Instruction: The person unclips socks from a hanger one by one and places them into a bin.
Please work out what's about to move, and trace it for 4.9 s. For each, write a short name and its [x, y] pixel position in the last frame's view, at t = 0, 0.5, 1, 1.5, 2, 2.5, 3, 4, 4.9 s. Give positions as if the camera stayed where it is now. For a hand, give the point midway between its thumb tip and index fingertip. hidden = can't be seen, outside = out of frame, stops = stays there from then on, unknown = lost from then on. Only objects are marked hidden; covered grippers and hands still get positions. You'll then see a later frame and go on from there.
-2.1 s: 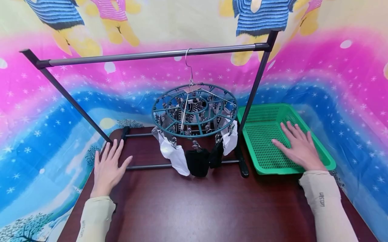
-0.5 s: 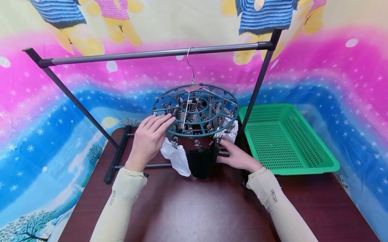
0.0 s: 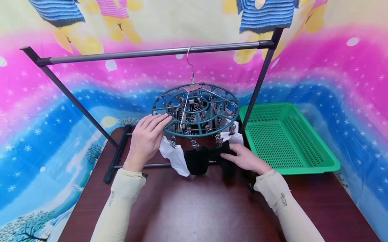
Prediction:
black sock: [226, 160] [241, 159] [244, 158] [245, 159] [244, 159] [244, 159] [244, 159] [245, 159] [247, 161]
left hand: [169, 122] [166, 122] [169, 128] [229, 154] [226, 136] [227, 137] [226, 137] [227, 138] [226, 141]
right hand: [221, 154] [235, 154] [238, 152] [237, 151] [236, 151] [236, 152] [236, 153] [237, 153] [241, 154]

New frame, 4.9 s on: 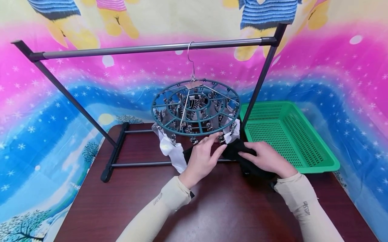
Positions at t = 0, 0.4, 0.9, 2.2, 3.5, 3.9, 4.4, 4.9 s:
black sock: [246, 160] [249, 158] [258, 152] [273, 117] hidden [258, 135] stops
left hand: [226, 140] [221, 147] [185, 133] [170, 126] stops
right hand: [240, 153] [246, 153] [252, 148] [272, 109] unknown

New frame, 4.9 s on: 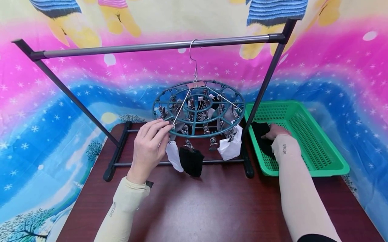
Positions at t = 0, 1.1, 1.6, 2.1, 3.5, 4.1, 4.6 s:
black sock: [191, 162] [191, 162] [191, 162] [191, 162] [207, 165] [226, 161] [232, 159]
left hand: [172, 129] [172, 128] [174, 130] [177, 131] [180, 132] stops
right hand: [270, 131] [271, 129] [267, 116] [257, 134] [209, 166] [225, 159] [238, 160]

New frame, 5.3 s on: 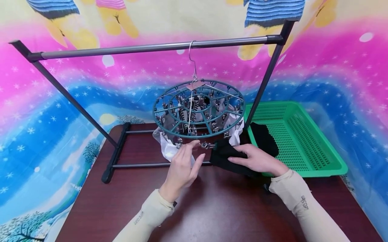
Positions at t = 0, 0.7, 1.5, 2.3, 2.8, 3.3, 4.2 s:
black sock: [231, 159] [231, 158] [232, 159] [235, 159] [238, 160] [246, 159] [278, 126]
left hand: [204, 148] [212, 145] [212, 145] [210, 144] [209, 146] [207, 146] [203, 146]
right hand: [235, 162] [237, 162] [231, 161] [234, 158] [239, 163] [247, 160] [276, 124]

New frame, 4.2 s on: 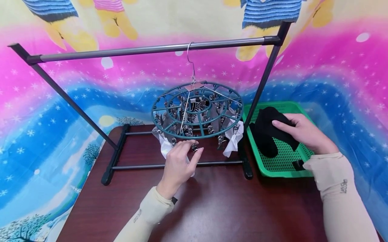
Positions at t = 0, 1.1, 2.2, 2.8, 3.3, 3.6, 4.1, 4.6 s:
black sock: [276, 126] [280, 122] [278, 133] [279, 135] [279, 138] stops
left hand: [202, 147] [198, 146] [197, 146] [197, 145] [197, 146] [196, 146] [193, 146] [179, 133]
right hand: [275, 124] [278, 113] [282, 123] unknown

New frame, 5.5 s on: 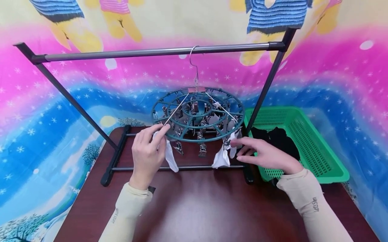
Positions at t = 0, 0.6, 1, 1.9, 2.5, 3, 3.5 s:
white sock: [222, 157] [216, 162] [217, 168] [231, 172] stops
left hand: [167, 129] [167, 129] [163, 127] [214, 154] [221, 149] stops
right hand: [236, 151] [220, 161] [217, 170] [227, 172] stops

